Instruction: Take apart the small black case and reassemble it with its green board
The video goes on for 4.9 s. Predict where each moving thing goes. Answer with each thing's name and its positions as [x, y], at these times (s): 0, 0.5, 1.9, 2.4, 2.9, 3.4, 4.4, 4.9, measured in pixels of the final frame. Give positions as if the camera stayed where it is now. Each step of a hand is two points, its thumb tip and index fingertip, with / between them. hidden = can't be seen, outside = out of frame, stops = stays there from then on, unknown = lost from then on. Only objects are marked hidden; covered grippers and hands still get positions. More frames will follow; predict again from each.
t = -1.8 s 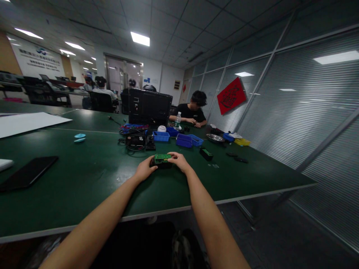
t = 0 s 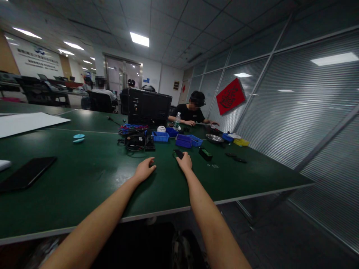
small black case: [179, 154] [178, 154] [156, 157] [151, 159] [146, 156] [130, 155] [93, 154] [88, 154]
left hand: [155, 167]/[154, 158] [155, 167]/[154, 158] [153, 160]/[149, 153] [156, 164]/[151, 151] [147, 161]/[139, 150] [128, 159]/[121, 149] [97, 159]/[84, 153] [92, 154]/[80, 156]
right hand: [178, 157]/[183, 153] [178, 159]/[181, 154] [158, 159]/[160, 155] [163, 156]/[162, 156] [170, 156]/[169, 156] [171, 157]/[170, 157] stops

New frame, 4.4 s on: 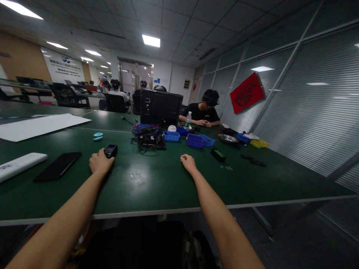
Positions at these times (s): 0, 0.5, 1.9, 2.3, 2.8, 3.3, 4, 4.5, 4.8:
small black case: [111, 152] [107, 151] [94, 153] [118, 154] [139, 156] [147, 159] [147, 159] [144, 159] [141, 156]
green circuit board: hidden hidden [95, 151] [118, 152] [139, 152] [146, 155] [146, 156] hidden hidden
left hand: [114, 156]/[103, 150] [110, 151]/[100, 152] [101, 154]/[87, 150] [126, 155]/[114, 147] [136, 154]/[128, 146] [151, 157]/[141, 148] [150, 161]/[141, 151] [147, 157]/[143, 147] [148, 162]/[145, 161]

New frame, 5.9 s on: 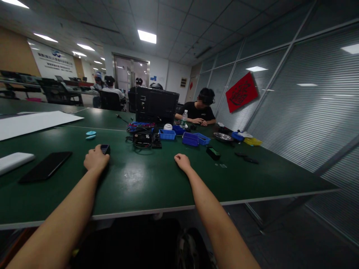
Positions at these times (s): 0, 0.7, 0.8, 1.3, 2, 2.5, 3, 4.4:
small black case: [104, 151] [113, 151] [127, 153] [165, 158] [179, 153] [181, 152] [179, 153] [194, 153]
left hand: [109, 154]/[100, 147] [117, 155]/[110, 151] [130, 157]/[124, 151] [168, 167]/[162, 153] [151, 157]/[148, 149] [151, 157]/[147, 149] [151, 158]/[148, 150] [152, 158]/[150, 151]
right hand: [176, 158]/[174, 159] [176, 158]/[174, 159] [176, 158]/[174, 159] [177, 154]/[175, 155] [179, 157]/[183, 154] [184, 152]/[188, 154] [179, 156]/[184, 153] [194, 156]/[200, 155]

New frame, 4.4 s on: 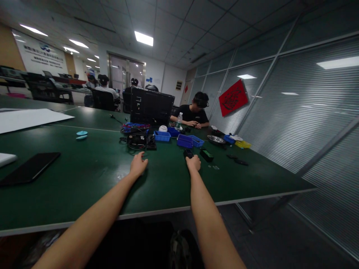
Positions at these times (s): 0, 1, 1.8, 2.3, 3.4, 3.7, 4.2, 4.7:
small black case: [188, 155] [169, 156] [157, 159] [159, 161] stops
green circuit board: hidden [190, 155] [190, 155] [190, 154] [174, 156] stops
left hand: [146, 160]/[144, 153] [147, 160]/[145, 153] [148, 157]/[145, 152] [157, 165]/[157, 158] [156, 166]/[153, 164] [156, 165]/[153, 164] [155, 167]/[153, 161] [155, 166]/[153, 153]
right hand: [188, 157]/[194, 156] [175, 154]/[178, 156] [156, 167]/[157, 159] [190, 156]/[194, 158] [178, 155]/[181, 153] [176, 158]/[180, 155] [175, 159]/[179, 153] [175, 161]/[177, 156]

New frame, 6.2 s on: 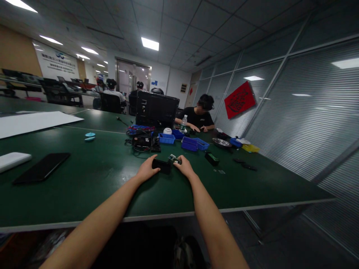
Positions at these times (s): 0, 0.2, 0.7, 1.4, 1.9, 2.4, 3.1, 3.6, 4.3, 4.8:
small black case: [162, 166] [162, 166] [164, 168] [165, 167] [165, 168] [164, 168] [188, 160] [190, 158] [185, 157] [178, 159]
green circuit board: [175, 159] [176, 160] [182, 157] [166, 158] [165, 161] [164, 165] [189, 157] [191, 155] hidden hidden
right hand: [175, 164]/[177, 161] [179, 158]/[180, 161] [182, 161]/[185, 158] [172, 162]/[171, 156] [171, 166]/[169, 160] [170, 167]/[169, 161] [188, 160]/[194, 158] [191, 158]/[195, 157] [185, 162]/[189, 156] [180, 156]/[182, 155]

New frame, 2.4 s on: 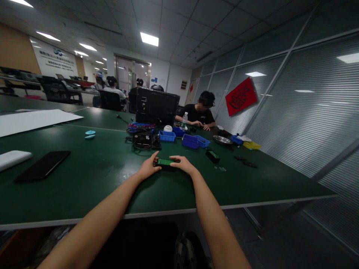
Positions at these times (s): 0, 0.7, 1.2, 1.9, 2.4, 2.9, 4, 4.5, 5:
small black case: [165, 165] [189, 157] [191, 156] [186, 154] [179, 156] [162, 158] [145, 154] [97, 149] [80, 149]
green circuit board: [164, 162] [190, 154] [192, 153] hidden hidden hidden hidden hidden hidden
left hand: [160, 168]/[158, 151] [159, 167]/[158, 153] [159, 168]/[159, 153] [159, 167]/[159, 154] [159, 167]/[159, 154] [160, 165]/[161, 154] [144, 161]/[142, 151] [102, 153]/[90, 146] [87, 151]/[77, 151]
right hand: [171, 164]/[169, 158] [189, 157]/[194, 155] [192, 156]/[196, 154] [185, 159]/[190, 154] [181, 154]/[183, 152] [163, 163]/[163, 155] [174, 159]/[172, 156] stops

